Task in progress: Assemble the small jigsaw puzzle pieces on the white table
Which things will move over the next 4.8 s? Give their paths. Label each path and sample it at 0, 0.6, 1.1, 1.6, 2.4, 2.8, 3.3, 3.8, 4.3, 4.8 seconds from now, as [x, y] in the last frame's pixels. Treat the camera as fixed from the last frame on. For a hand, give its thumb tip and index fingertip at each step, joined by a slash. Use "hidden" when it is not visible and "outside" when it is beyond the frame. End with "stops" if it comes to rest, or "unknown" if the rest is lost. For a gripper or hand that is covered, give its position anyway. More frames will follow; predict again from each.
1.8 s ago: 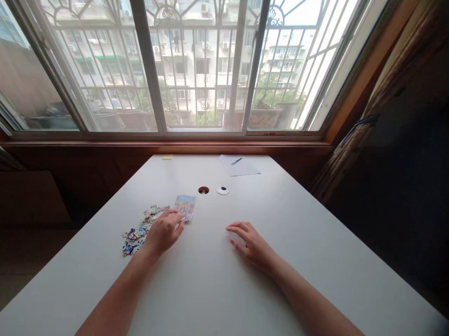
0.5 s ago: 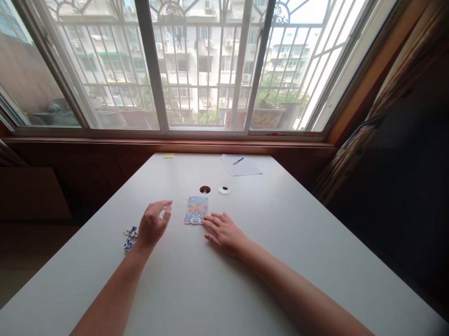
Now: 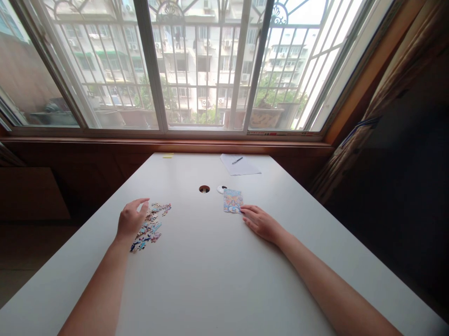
pile of small jigsaw pieces: [147, 230] [147, 230] [147, 230] [146, 230] [168, 237] [199, 235] [198, 235] [198, 235] [203, 233] [213, 234]
left hand: [147, 203]/[149, 200] [144, 208]/[148, 203] [121, 201]/[137, 197] [150, 212]/[153, 203] [184, 218]/[186, 208] [213, 221]/[215, 211] [189, 197]/[195, 193] [157, 230]/[158, 217] [199, 244]/[197, 221] [226, 245]/[219, 221]
right hand: [245, 219]/[239, 211] [258, 216]/[252, 206] [277, 206]/[268, 202] [278, 205]/[268, 203] [276, 206]/[266, 204] stops

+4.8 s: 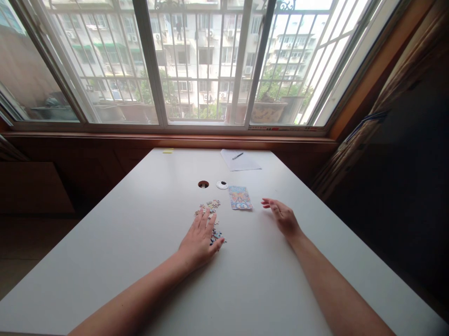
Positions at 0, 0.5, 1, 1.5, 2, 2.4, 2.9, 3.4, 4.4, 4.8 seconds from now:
pile of small jigsaw pieces: [210, 229] [212, 231] [211, 233] stops
left hand: [223, 240]/[216, 216] [212, 215]/[209, 200] [220, 221]/[224, 207] [209, 220]/[211, 204] [178, 210]/[182, 204] [183, 215]/[187, 212] [201, 224]/[204, 220] [196, 223]/[199, 220] stops
right hand: [272, 202]/[263, 201] [271, 202]/[263, 201] [272, 201]/[264, 200] [268, 204]/[260, 201] [245, 223]/[239, 220] [220, 223]/[215, 220] [216, 223]/[213, 221] [226, 219]/[224, 221] [208, 243]/[205, 236] [212, 242]/[210, 238]

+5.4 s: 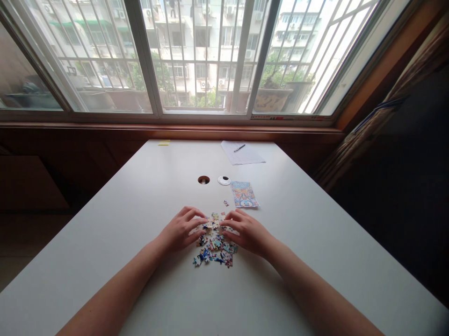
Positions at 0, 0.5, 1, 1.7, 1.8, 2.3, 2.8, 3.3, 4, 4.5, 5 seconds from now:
left hand: [204, 231]/[210, 223] [209, 231]/[213, 229] [212, 220]/[213, 220] [212, 217]/[212, 220] [211, 217]/[212, 221] [210, 218]/[209, 225] [209, 219]/[210, 223] [209, 219]/[210, 225] [209, 220]/[210, 224] [210, 221]/[211, 226] [204, 215]/[204, 220]
right hand: [225, 233]/[220, 227] [225, 228]/[221, 224] [224, 227]/[218, 222] [218, 222]/[218, 225] [218, 222]/[219, 225] [218, 221]/[220, 225] [218, 221]/[220, 225] [219, 222]/[220, 226] [219, 222]/[220, 226] [220, 222]/[220, 226] [224, 220]/[224, 223]

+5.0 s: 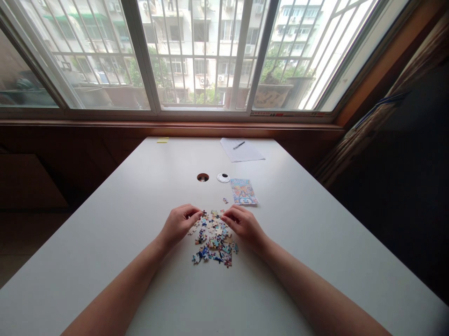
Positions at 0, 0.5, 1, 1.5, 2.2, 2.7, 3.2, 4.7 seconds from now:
left hand: [203, 213]/[203, 218] [201, 215]/[199, 218] [199, 218]/[196, 222] [201, 227]/[200, 227] [201, 253]/[206, 243] [199, 244]/[203, 235] [195, 237]/[200, 227] [204, 244]/[205, 235]
right hand: [223, 218]/[223, 221] [221, 224]/[223, 226] [221, 224]/[220, 225] [227, 228]/[225, 229] [224, 244]/[220, 238] [226, 243]/[222, 238] [225, 250]/[218, 245] [213, 238]/[213, 237]

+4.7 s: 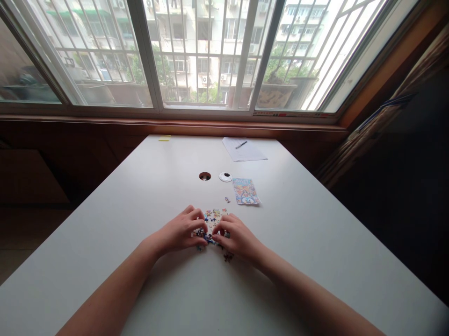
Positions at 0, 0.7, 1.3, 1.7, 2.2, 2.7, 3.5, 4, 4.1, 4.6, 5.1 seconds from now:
left hand: [206, 243]/[207, 234] [203, 241]/[207, 237] [203, 224]/[203, 225] [205, 221]/[202, 221] [207, 220]/[205, 220] [201, 217]/[203, 217] [194, 221]/[197, 221] [192, 220]/[194, 220] stops
right hand: [215, 237]/[215, 237] [221, 227]/[219, 229] [223, 226]/[221, 228] [217, 232]/[217, 231] [217, 230]/[218, 232] [219, 227]/[219, 228] [224, 220]/[223, 223] [225, 220]/[224, 222] stops

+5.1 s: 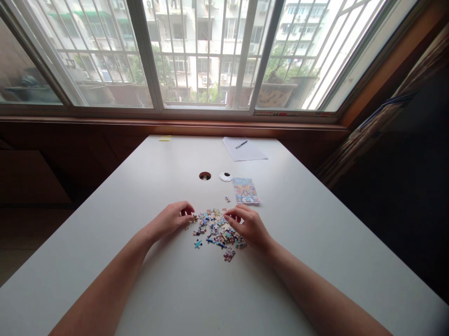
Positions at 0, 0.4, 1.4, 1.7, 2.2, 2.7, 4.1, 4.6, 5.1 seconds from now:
left hand: [193, 217]/[194, 216] [192, 219]/[194, 219] [188, 212]/[188, 214] [188, 211]/[188, 211] [188, 229]/[190, 224] [185, 227]/[186, 223] [193, 230]/[192, 229] [193, 213]/[190, 218] [194, 225]/[198, 220]
right hand: [227, 216]/[225, 218] [227, 217]/[225, 220] [226, 217]/[225, 219] [227, 217]/[225, 219] [238, 206]/[235, 208] [239, 206]/[235, 207] [238, 206]/[235, 209] [229, 215]/[225, 211] [226, 218]/[224, 216]

